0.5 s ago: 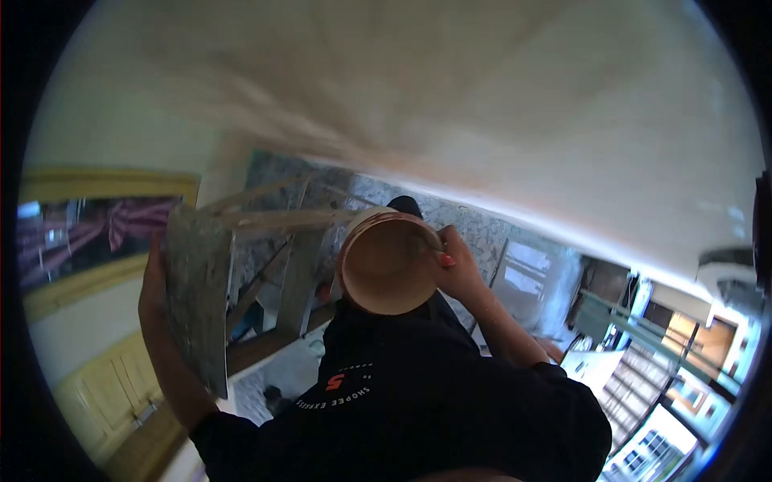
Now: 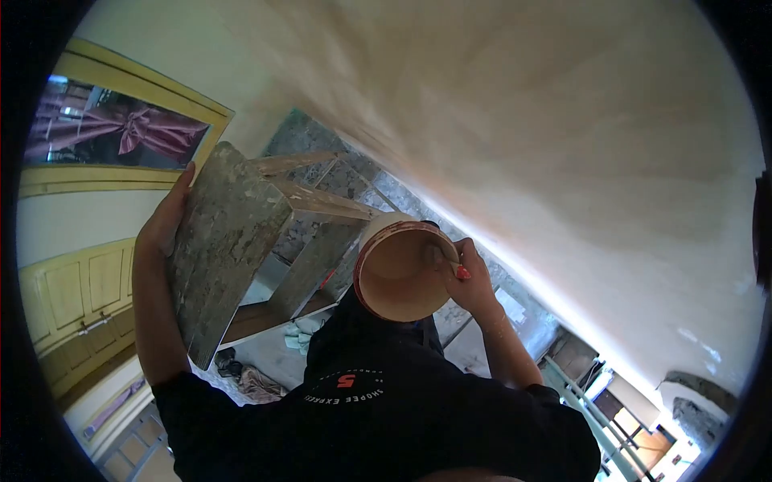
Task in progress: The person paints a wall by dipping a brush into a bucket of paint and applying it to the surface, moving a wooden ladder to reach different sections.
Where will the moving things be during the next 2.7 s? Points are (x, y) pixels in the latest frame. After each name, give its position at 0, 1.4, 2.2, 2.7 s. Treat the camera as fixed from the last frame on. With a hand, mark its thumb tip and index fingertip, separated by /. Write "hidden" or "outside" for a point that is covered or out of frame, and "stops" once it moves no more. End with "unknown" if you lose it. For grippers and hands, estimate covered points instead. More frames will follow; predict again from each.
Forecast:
white paint bucket with red rim: (405, 269) (422, 288) (374, 233) (409, 230)
paintbrush with red-tipped handle: (449, 264) (539, 275) (487, 187) (543, 199)
left hand: (192, 163)/(218, 188) (199, 159)/(226, 179) (128, 111)/(137, 76) (197, 174)/(207, 151)
right hand: (442, 260)/(454, 252) (512, 267)/(539, 236) (454, 179)/(486, 158) (512, 197)/(533, 166)

